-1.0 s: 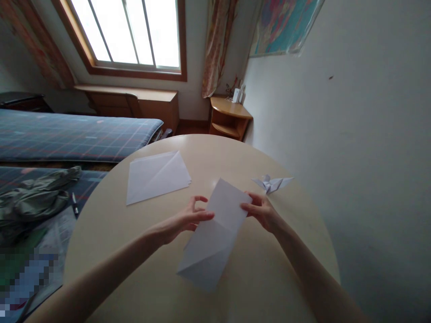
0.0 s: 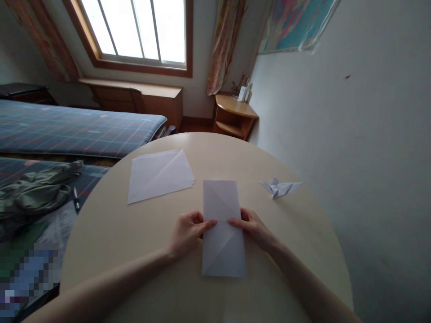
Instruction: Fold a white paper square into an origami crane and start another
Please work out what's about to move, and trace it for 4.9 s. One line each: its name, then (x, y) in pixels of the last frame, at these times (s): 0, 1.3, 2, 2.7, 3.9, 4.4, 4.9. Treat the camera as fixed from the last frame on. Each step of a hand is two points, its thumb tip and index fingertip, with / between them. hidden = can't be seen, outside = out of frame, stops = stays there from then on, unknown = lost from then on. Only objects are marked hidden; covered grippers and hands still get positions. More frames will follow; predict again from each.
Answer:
creased white paper square: (223, 226) (224, 223) (224, 222) (223, 222) (223, 221) (222, 221) (220, 217)
left hand: (216, 221)/(205, 228) (216, 220)/(213, 221) (215, 217)/(213, 221) (215, 218)/(212, 221) (214, 217)/(212, 222) (211, 214)/(208, 220) (210, 211)/(205, 217)
right hand: (229, 221)/(224, 215) (230, 218)/(226, 217) (230, 218)/(226, 215) (230, 217)/(226, 216) (230, 218)/(226, 216) (235, 213)/(239, 215) (232, 213)/(234, 219)

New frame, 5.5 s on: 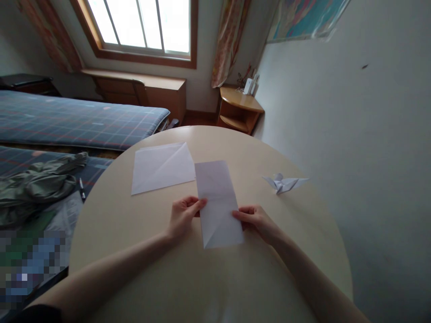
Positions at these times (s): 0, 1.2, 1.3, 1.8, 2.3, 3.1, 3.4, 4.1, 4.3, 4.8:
creased white paper square: (218, 204) (221, 261) (221, 263) (222, 239) (220, 234) (220, 233) (220, 233) (215, 246) (214, 246) (213, 250)
left hand: (209, 200)/(205, 205) (215, 243)/(207, 242) (215, 245)/(208, 244) (212, 223)/(208, 225) (212, 222)/(204, 224) (210, 223)/(204, 224) (210, 223)/(204, 224) (214, 229)/(204, 232) (216, 225)/(203, 232) (215, 224)/(206, 234)
right hand: (232, 213)/(230, 219) (242, 215)/(230, 204) (236, 219)/(232, 213) (240, 202)/(242, 204) (240, 200)/(242, 207) (241, 200)/(243, 206) (242, 200)/(243, 206) (237, 204)/(239, 209) stops

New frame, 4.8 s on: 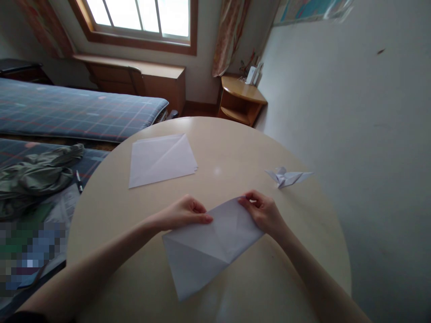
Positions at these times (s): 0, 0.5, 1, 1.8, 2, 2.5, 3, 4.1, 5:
creased white paper square: (213, 244) (212, 244) (213, 240) (217, 215) (216, 212) (219, 214) (220, 216) (219, 218) (217, 204)
left hand: (215, 219)/(206, 228) (215, 219)/(204, 228) (214, 219)/(201, 225) (213, 201)/(206, 211) (211, 200)/(205, 208) (214, 202)/(208, 210) (216, 203)/(209, 212) (216, 206)/(209, 213) (209, 195)/(205, 203)
right hand: (238, 200)/(241, 205) (237, 200)/(241, 205) (240, 216)/(234, 214) (233, 208)/(230, 206) (233, 209)/(229, 206) (236, 201)/(234, 199) (241, 194)/(247, 198) (251, 186)/(250, 193) (228, 205)/(224, 212)

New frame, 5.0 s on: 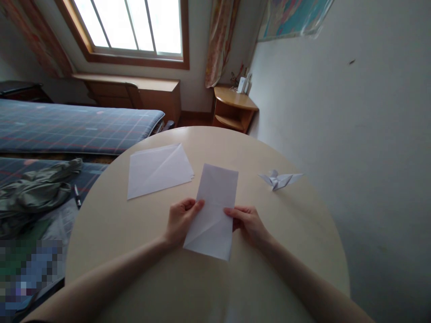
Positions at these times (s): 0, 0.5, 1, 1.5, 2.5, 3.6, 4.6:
creased white paper square: (213, 210) (210, 207) (208, 204) (206, 200) (204, 194) (204, 196) (213, 192)
left hand: (205, 202)/(202, 210) (203, 198)/(200, 206) (201, 196)/(198, 204) (197, 194)/(196, 200) (193, 190)/(194, 196) (204, 197)/(198, 206) (192, 206)/(207, 193)
right hand: (224, 210)/(222, 217) (221, 216)/(217, 222) (218, 222)/(215, 229) (217, 222)/(218, 233) (219, 220)/(221, 215) (221, 220)/(221, 193) (238, 216)/(222, 202)

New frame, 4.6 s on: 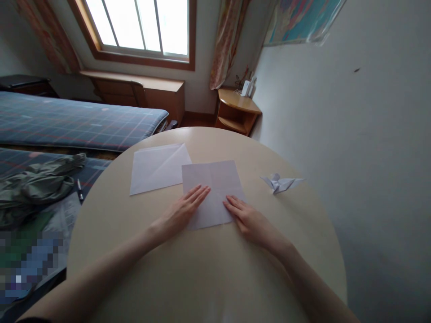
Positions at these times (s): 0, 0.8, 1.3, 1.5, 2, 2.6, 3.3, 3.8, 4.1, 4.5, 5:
creased white paper square: (214, 193) (219, 210) (218, 210) (217, 210) (217, 208) (220, 206) (222, 208) (225, 206) (227, 205) (227, 207) (225, 209)
left hand: (194, 206)/(209, 193) (204, 240)/(214, 205) (203, 240)/(213, 232) (199, 236)/(207, 232) (201, 234)/(206, 230) (207, 235)/(216, 222) (210, 248)/(220, 229) (199, 232)/(219, 223) (207, 235)/(212, 218) (200, 225)/(209, 211) (199, 228)/(208, 215)
right hand: (238, 217)/(222, 203) (250, 257)/(226, 221) (254, 273)/(226, 222) (247, 271)/(223, 224) (239, 254)/(222, 238) (235, 205)/(240, 212) (238, 201)/(239, 205) (241, 214)/(233, 206) (238, 234)/(222, 224) (234, 239)/(218, 227) (228, 254)/(218, 230)

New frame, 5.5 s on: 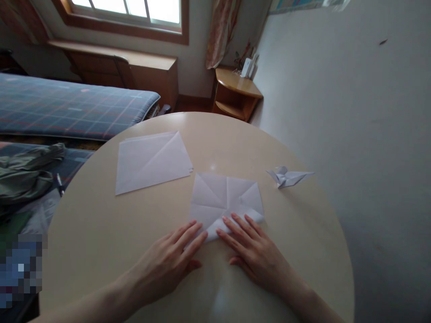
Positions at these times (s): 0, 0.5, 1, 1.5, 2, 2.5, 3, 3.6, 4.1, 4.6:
left hand: (198, 256)/(207, 236) (200, 267)/(208, 236) (201, 266)/(207, 236) (202, 267)/(207, 235) (201, 253)/(210, 232) (217, 259)/(218, 232) (215, 258)/(220, 232) (191, 235)/(190, 230) (190, 230)/(186, 231) (185, 233)/(182, 234)
right hand: (229, 258)/(218, 231) (229, 256)/(222, 227) (230, 255)/(222, 227) (229, 256)/(218, 230) (229, 246)/(221, 222) (230, 243)/(221, 222) (235, 238)/(221, 222) stops

